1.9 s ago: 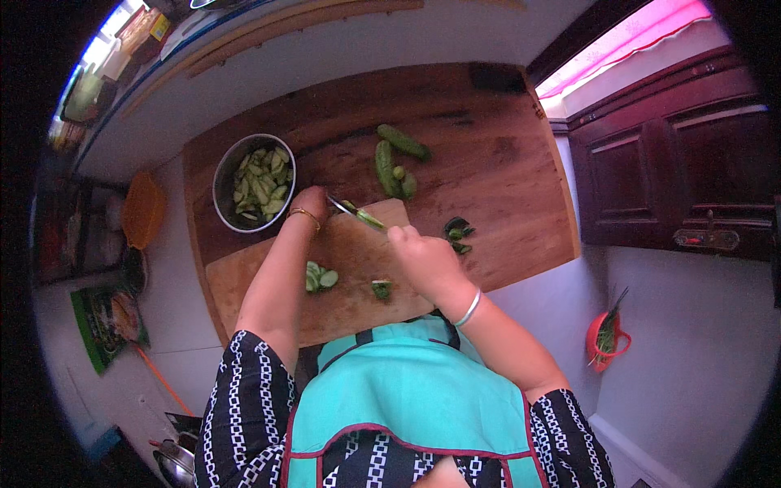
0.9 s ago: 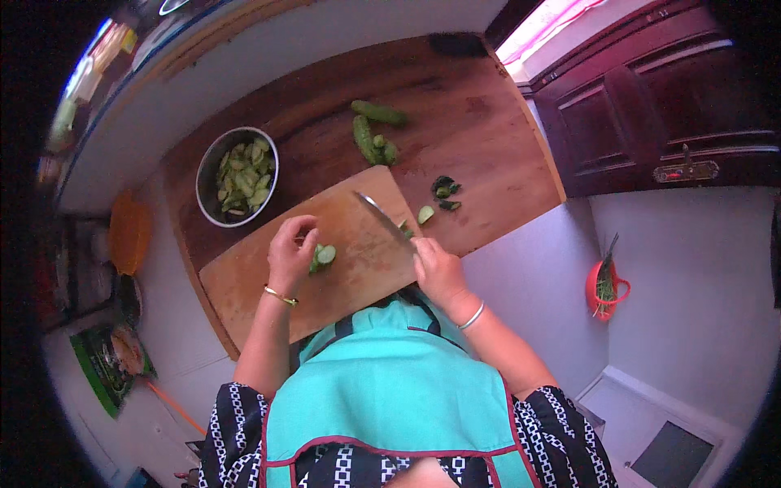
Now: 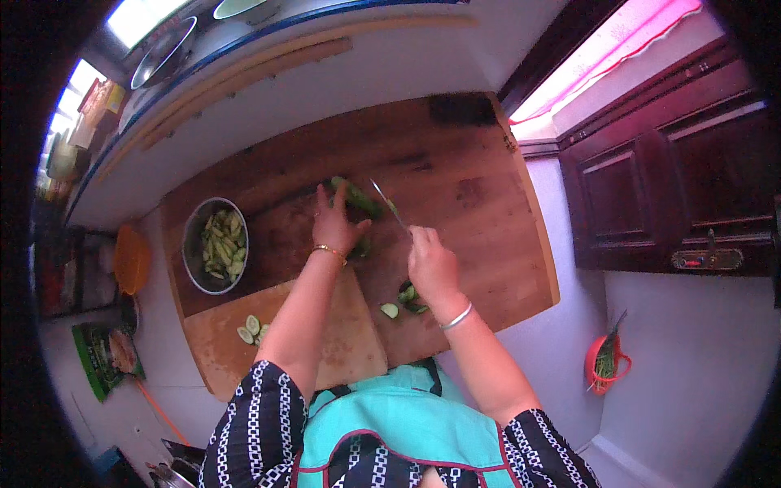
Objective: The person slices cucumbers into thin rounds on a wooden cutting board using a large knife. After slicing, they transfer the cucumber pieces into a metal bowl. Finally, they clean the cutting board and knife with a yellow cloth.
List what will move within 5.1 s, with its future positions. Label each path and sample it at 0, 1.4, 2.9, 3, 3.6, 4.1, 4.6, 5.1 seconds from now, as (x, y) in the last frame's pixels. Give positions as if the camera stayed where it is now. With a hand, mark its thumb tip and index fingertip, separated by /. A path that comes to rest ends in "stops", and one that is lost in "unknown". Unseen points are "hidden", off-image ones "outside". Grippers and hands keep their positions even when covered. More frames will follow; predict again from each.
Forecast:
large kitchen knife: (393, 210) (263, 272) (296, 316) (295, 315) (278, 324) (268, 329) (272, 326) (261, 329)
green cucumber: (360, 242) (254, 324) (213, 336) stops
green cucumber: (358, 198) (232, 311) (205, 343) stops
left hand: (369, 228)/(340, 182) (247, 319)/(253, 291) (249, 328)/(251, 326) (256, 324)/(259, 324) (273, 341)/(273, 334) (276, 339)/(278, 332) (275, 339)/(276, 333) (274, 339)/(272, 334)
right hand: (414, 246)/(412, 229) (282, 289)/(277, 297) (314, 338)/(321, 331) (317, 337)/(323, 329) (315, 354)/(307, 342) (300, 357)/(299, 352) (302, 352)/(303, 346) (295, 358)/(296, 353)

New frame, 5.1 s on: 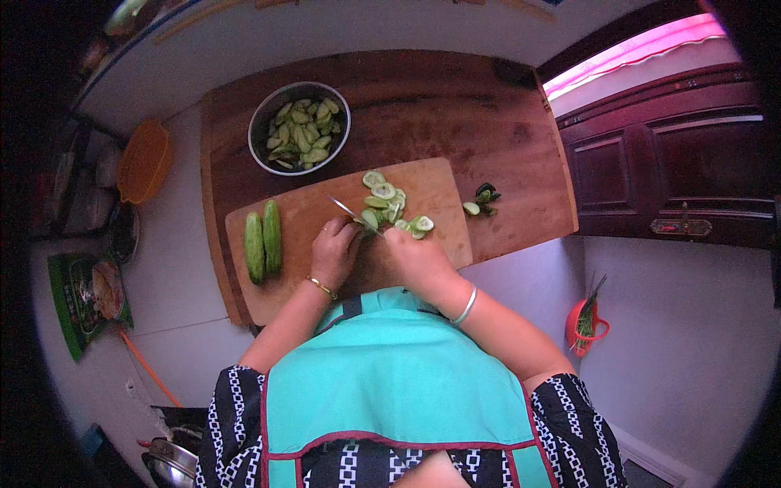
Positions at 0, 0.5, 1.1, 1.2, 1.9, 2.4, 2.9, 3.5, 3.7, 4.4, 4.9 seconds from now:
large kitchen knife: (356, 217) (359, 221) (354, 223) (360, 222) (358, 225) (354, 224) (356, 228) (355, 232) (364, 226) (357, 236) (352, 238)
short cucumber piece: (364, 232) (361, 232) (359, 235) (361, 233) (360, 234) (358, 235) (357, 236) (354, 237) (354, 237) (354, 240) (353, 244)
left hand: (357, 236)/(358, 228) (357, 233)/(356, 227) (353, 236)/(352, 231) (354, 235)/(354, 229) (353, 236)/(352, 233) (350, 242)/(349, 234) (350, 245)/(351, 232) (349, 245)/(348, 235) (350, 245)/(350, 236) (349, 247)/(348, 242) (349, 250)/(348, 244)

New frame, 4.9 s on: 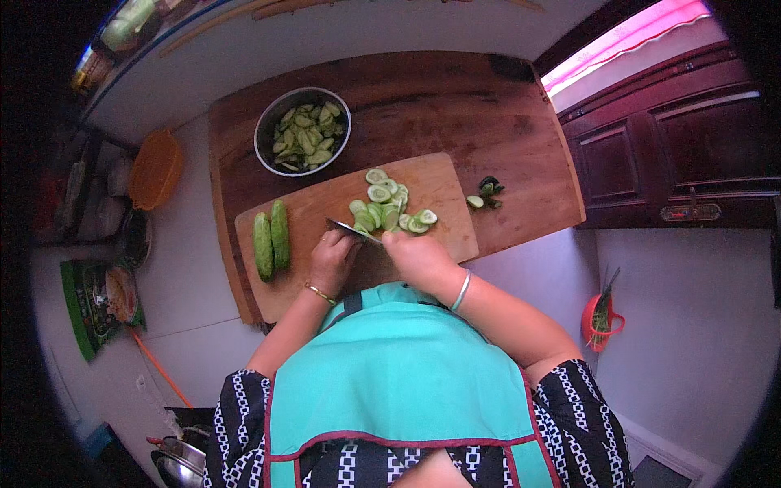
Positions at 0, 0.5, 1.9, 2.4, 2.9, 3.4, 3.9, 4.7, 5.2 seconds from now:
large kitchen knife: (358, 233) (363, 232) (483, 166) (346, 233) (374, 204) (372, 214) (373, 216) (373, 217) (366, 221)
green cucumber: (279, 234) (279, 234) (279, 234) (278, 223) (326, 212) (352, 233) stops
left hand: (356, 247)/(355, 241) (350, 250)/(357, 245) (467, 200)/(471, 189) (280, 238)/(272, 226) (317, 226)/(327, 195) (361, 239)/(371, 227) (362, 242)/(373, 229) (361, 241)/(370, 231) (361, 241)/(366, 231)
right hand: (398, 251)/(396, 244) (400, 249)/(400, 244) (516, 197)/(514, 189) (389, 245)/(387, 237) (406, 229)/(406, 219) (410, 236)/(409, 232) (409, 240)/(410, 236) (409, 241)/(410, 238) (405, 244)/(403, 239)

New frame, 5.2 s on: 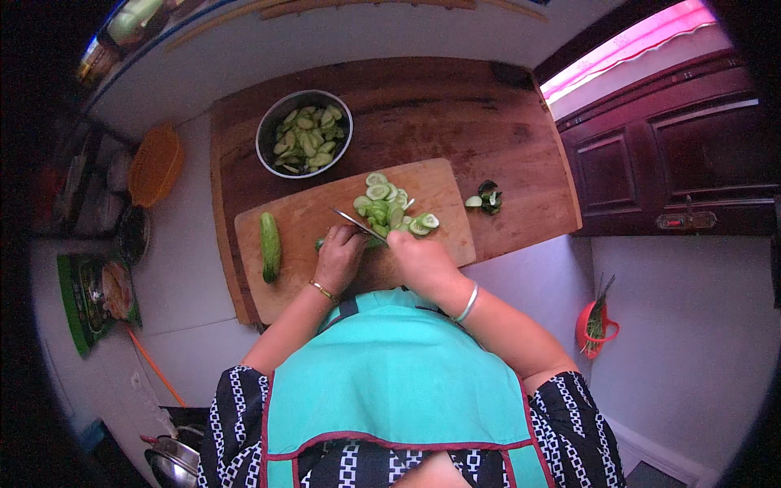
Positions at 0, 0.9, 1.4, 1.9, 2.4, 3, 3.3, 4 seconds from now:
large kitchen knife: (364, 227) (366, 227) (361, 227) (354, 230) (357, 233) (350, 232) (354, 229) (345, 234)
left hand: (358, 246)/(363, 237) (355, 248)/(359, 240) (353, 245)/(356, 240) (347, 249)/(353, 241) (345, 249)/(352, 241) (340, 250)/(347, 243) stops
right hand: (403, 251)/(400, 245) (401, 250)/(400, 245) (395, 250)/(397, 244) (389, 252)/(391, 247) (391, 252)/(393, 248) (387, 253)/(388, 248) (389, 252)/(389, 246) (380, 254)/(380, 248)

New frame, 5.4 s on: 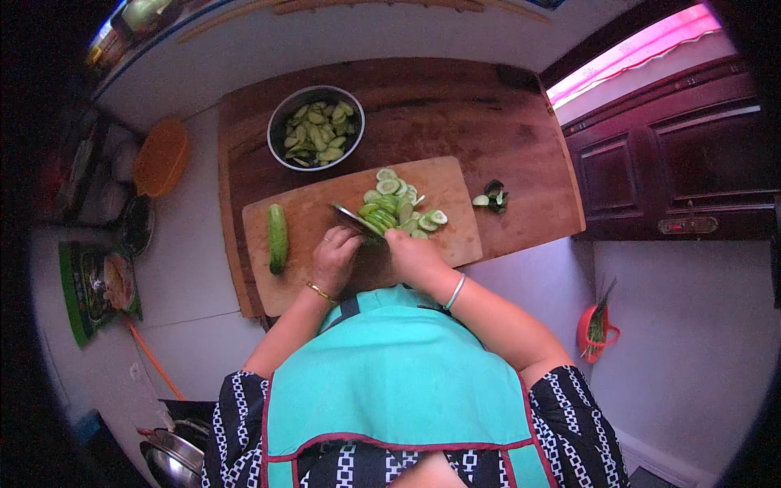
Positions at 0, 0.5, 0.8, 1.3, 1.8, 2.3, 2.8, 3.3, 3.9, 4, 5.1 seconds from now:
large kitchen knife: (361, 222) (357, 223) (352, 227) (344, 225) (343, 228) (345, 229) (363, 207) (439, 170) (400, 179) (377, 192) (362, 222)
green cucumber: (365, 238) (363, 239) (358, 240) (354, 240) (352, 241) (350, 241) (348, 234) (443, 212) hidden hidden hidden
green cucumber: (277, 238) (277, 238) (277, 238) (277, 238) (277, 238) (277, 238) (277, 238) (277, 238) (277, 238) (277, 238) (346, 245)
left hand: (353, 247)/(360, 238) (350, 249)/(357, 240) (347, 250)/(354, 241) (345, 251)/(352, 242) (346, 247)/(347, 241) (346, 247)/(346, 241) (350, 242)/(347, 228) (440, 219)/(444, 206) (405, 209)/(403, 197) (363, 214)/(358, 204) (358, 250)/(365, 236)
right hand: (396, 247)/(395, 240) (394, 247)/(393, 241) (393, 249)/(391, 241) (386, 248)/(386, 240) (384, 249)/(382, 243) (385, 250)/(383, 243) (402, 236)/(400, 226) (479, 202)/(474, 192) (451, 206)/(443, 195) (424, 215)/(416, 203) (405, 248)/(403, 242)

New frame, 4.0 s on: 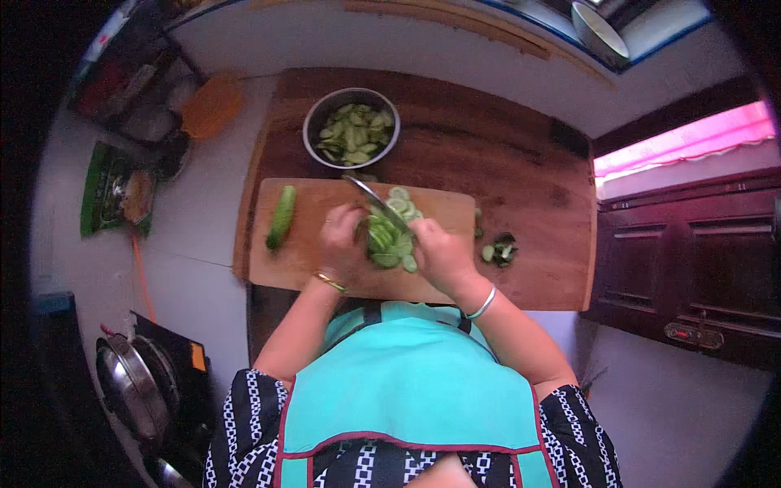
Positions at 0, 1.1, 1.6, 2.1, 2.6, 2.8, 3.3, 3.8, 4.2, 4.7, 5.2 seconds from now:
large kitchen knife: (381, 205) (361, 229) (364, 230) (361, 233) (362, 231) (360, 227) (356, 229) (362, 232) stops
green cucumber: (281, 217) (340, 245) (341, 248) (341, 247) (341, 248) (340, 248) (342, 249) (344, 249) (348, 250) stops
left hand: (363, 222)/(361, 211) (350, 254)/(360, 243) (351, 254)/(362, 247) (352, 253)/(360, 246) (355, 253)/(358, 246) (353, 253)/(356, 247) (349, 249)/(355, 245) (348, 249)/(355, 245) stops
right hand: (418, 242)/(414, 228) (391, 267)/(391, 260) (390, 270)/(391, 263) (387, 269)/(389, 263) (388, 267)/(389, 261) (385, 267)/(388, 261) stops

